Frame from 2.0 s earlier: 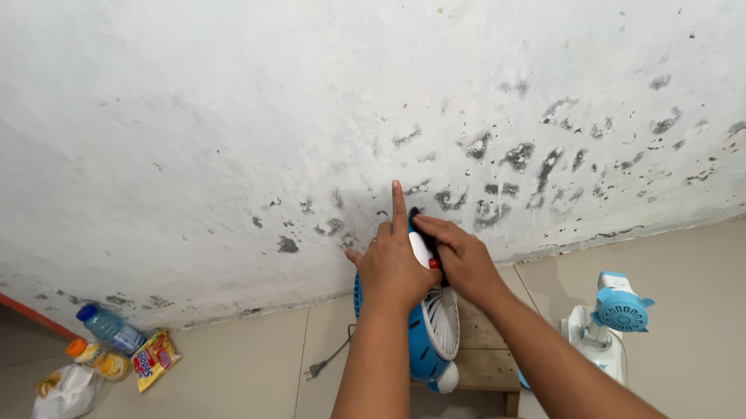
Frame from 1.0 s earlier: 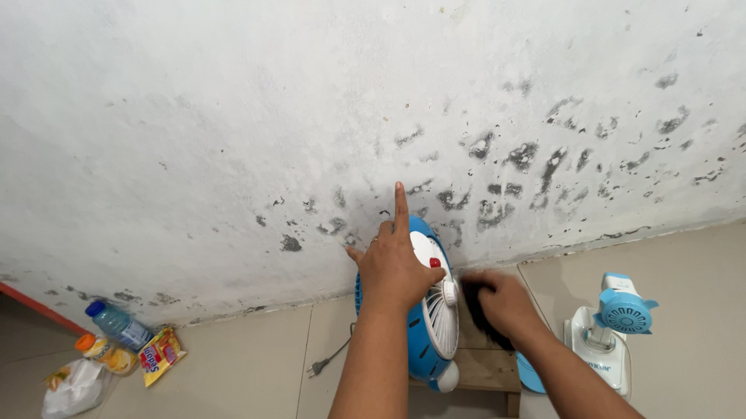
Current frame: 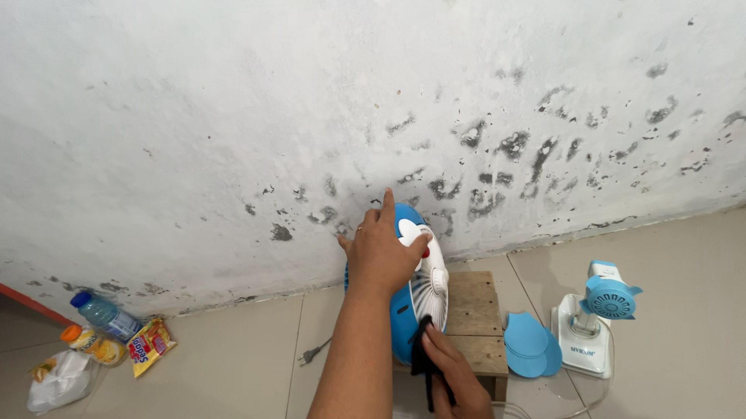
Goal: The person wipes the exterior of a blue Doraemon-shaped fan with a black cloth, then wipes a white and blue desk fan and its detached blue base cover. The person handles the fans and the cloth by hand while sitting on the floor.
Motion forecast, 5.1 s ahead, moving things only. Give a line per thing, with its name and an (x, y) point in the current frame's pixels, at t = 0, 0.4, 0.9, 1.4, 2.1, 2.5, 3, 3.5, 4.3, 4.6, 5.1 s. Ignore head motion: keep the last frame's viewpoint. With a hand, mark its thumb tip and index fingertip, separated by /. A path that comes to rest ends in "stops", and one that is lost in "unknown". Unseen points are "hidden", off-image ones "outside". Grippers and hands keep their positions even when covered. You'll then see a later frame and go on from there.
black cloth: (427, 355) (439, 296) (454, 337) (453, 284) (413, 220) (410, 214) (455, 302) (440, 298) (469, 326) (464, 327) (474, 329)
left hand: (427, 238)/(385, 193) (424, 242)/(384, 190) (424, 274)/(401, 188) (428, 274)/(398, 190) (428, 266)/(392, 175) (426, 266)/(389, 170) (425, 272)/(389, 171) (424, 268)/(391, 173) (426, 267)/(391, 182) (426, 270)/(371, 215) (410, 287)/(374, 230)
right hand: (441, 373)/(425, 335) (443, 303)/(436, 264) (465, 351)/(439, 318) (455, 281)/(439, 253) (429, 228)/(402, 204) (419, 224)/(402, 190) (453, 274)/(443, 261) (439, 290)/(439, 264) (466, 331)/(475, 306) (467, 334)/(473, 306) (475, 324)/(479, 304)

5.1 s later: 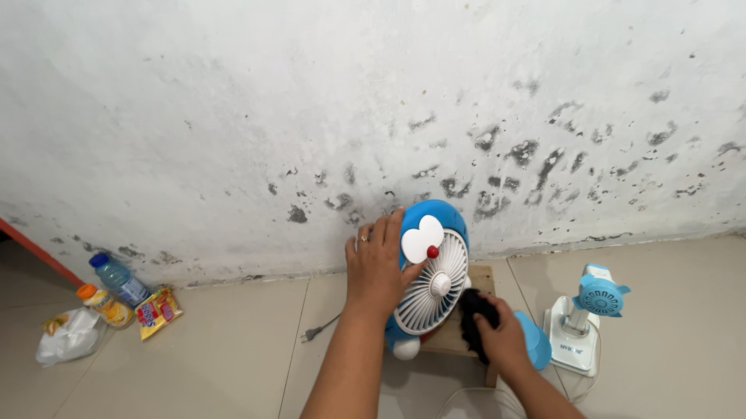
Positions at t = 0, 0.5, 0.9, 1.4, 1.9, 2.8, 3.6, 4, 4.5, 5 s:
black cloth: (476, 319) (410, 212) (468, 236) (439, 202) (411, 219) (442, 216) (425, 250) (435, 220) (427, 229) (422, 234)
left hand: (425, 266)/(398, 209) (426, 268)/(391, 215) (427, 271)/(392, 218) (425, 270)/(390, 218) (429, 267)/(392, 225) (429, 271)/(392, 220) (418, 264)/(392, 218) (426, 272)/(391, 219) (424, 270)/(392, 220) (408, 264)/(391, 217)
right hand: (477, 314)/(483, 296) (420, 233)/(405, 208) (474, 216)/(466, 207) (442, 198)/(437, 191) (411, 217)/(406, 207) (445, 243)/(446, 209) (429, 285)/(410, 255) (446, 236)/(433, 205) (446, 250)/(425, 220) (420, 260)/(415, 231)

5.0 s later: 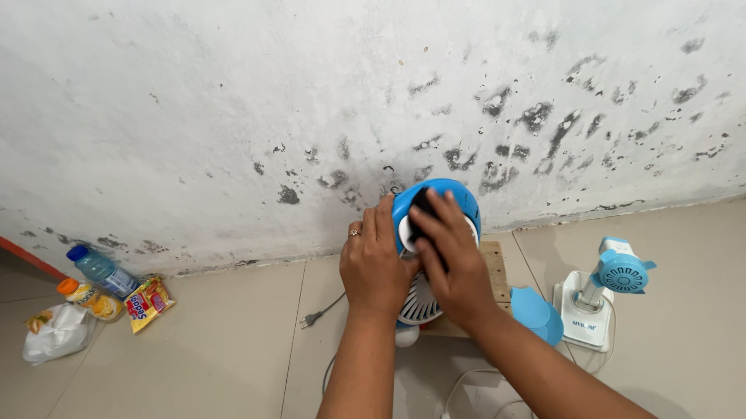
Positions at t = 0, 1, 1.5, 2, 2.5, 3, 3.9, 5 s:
black cloth: (424, 214) (444, 208) (465, 217) (458, 212) (473, 247) (476, 303) (450, 332) (499, 245)
left hand: (409, 248)/(388, 197) (432, 253)/(385, 198) (441, 250)/(384, 199) (438, 255)/(388, 199) (440, 247)/(386, 198) stops
right hand: (423, 244)/(416, 212) (444, 209)/(435, 179) (467, 204)/(460, 180) (461, 228)/(464, 197) (488, 231)/(485, 210) (479, 279)/(485, 256) (447, 322)/(458, 294) (488, 253)/(514, 217)

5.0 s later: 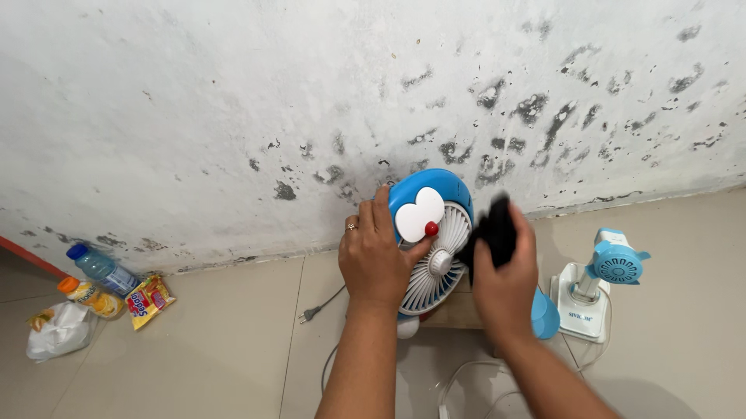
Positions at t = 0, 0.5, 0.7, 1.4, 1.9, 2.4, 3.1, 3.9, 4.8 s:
blue Doraemon-shaped fan: (428, 247) (422, 246) (426, 248) (426, 247) (419, 247) (423, 242) (422, 251) (269, 286) (274, 288)
black cloth: (493, 236) (411, 191) (454, 194) (473, 223) (411, 200) (398, 276) (474, 290) (464, 288) (469, 294)
left hand: (434, 240)/(383, 191) (411, 235)/(381, 189) (430, 237)/(380, 191) (434, 237)/(381, 191) (405, 244)/(378, 190) (353, 248)/(371, 222) (400, 249)/(365, 228) (258, 287)/(226, 290) (279, 298)/(217, 297)
right hand: (482, 245)/(508, 208) (433, 233)/(409, 198) (460, 207)/(448, 166) (483, 226)/(473, 193) (435, 229)/(408, 187) (407, 309)/(377, 284) (479, 282)/(483, 258) (463, 283)/(470, 265) (466, 281)/(464, 266)

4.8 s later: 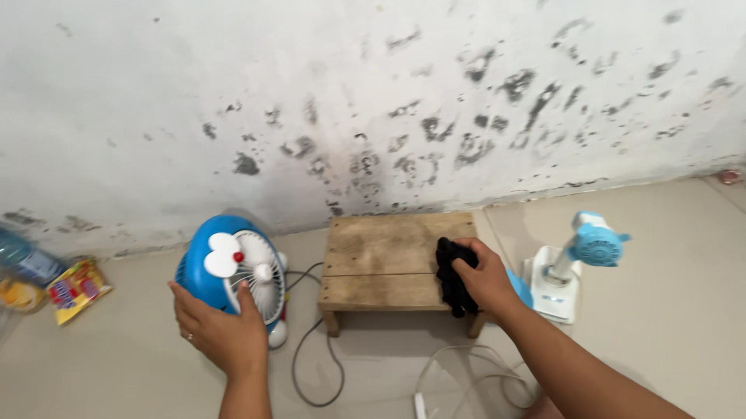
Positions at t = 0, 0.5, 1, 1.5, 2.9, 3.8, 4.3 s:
black cloth: (456, 275) (692, 250) (697, 268) (732, 243) (508, 266) (461, 257) (470, 248)
white and blue desk fan: (571, 265) (571, 265) (596, 261) (600, 204) (410, 219) (416, 217) (422, 205)
left hand: (246, 284)/(170, 284) (529, 235)/(507, 197) (653, 259)/(620, 221) (676, 182)/(615, 149) (442, 262)/(398, 218) (444, 257)/(395, 213) (447, 241)/(395, 213)
right hand: (453, 260)/(450, 245) (706, 220)/(690, 198) (716, 243)/(698, 225) outside (508, 268)/(501, 237) (474, 267)/(457, 246) (479, 254)/(465, 236)

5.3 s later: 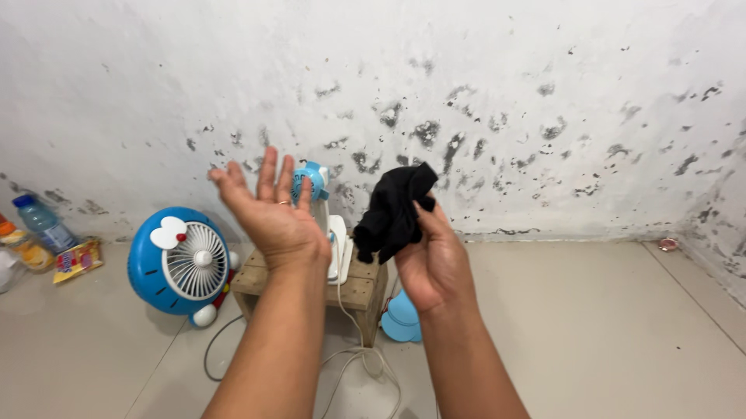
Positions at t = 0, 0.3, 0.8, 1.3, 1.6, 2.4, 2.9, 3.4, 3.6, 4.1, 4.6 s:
black cloth: (394, 212) (396, 243) (380, 214) (315, 183) (316, 224) (321, 250) (324, 262) (367, 223) (352, 234) (370, 261) (359, 246)
left hand: (219, 177)/(234, 164) (218, 167)/(226, 161) (291, 169)/(289, 147) (302, 187)/(304, 162) (299, 205)/(297, 182) (330, 283)/(325, 257) (329, 280)/(325, 256) (331, 278)/(324, 251) (330, 277)/(325, 253) stops
right hand: (418, 204)/(410, 179) (414, 234)/(410, 213) (378, 210)/(390, 182) (332, 223)/(300, 182) (335, 246)/(302, 219) (326, 281)/(306, 250) (327, 287)/(309, 259) (365, 225)/(361, 219) (351, 242)/(344, 221) (371, 262)/(374, 247) (360, 246)/(354, 228)

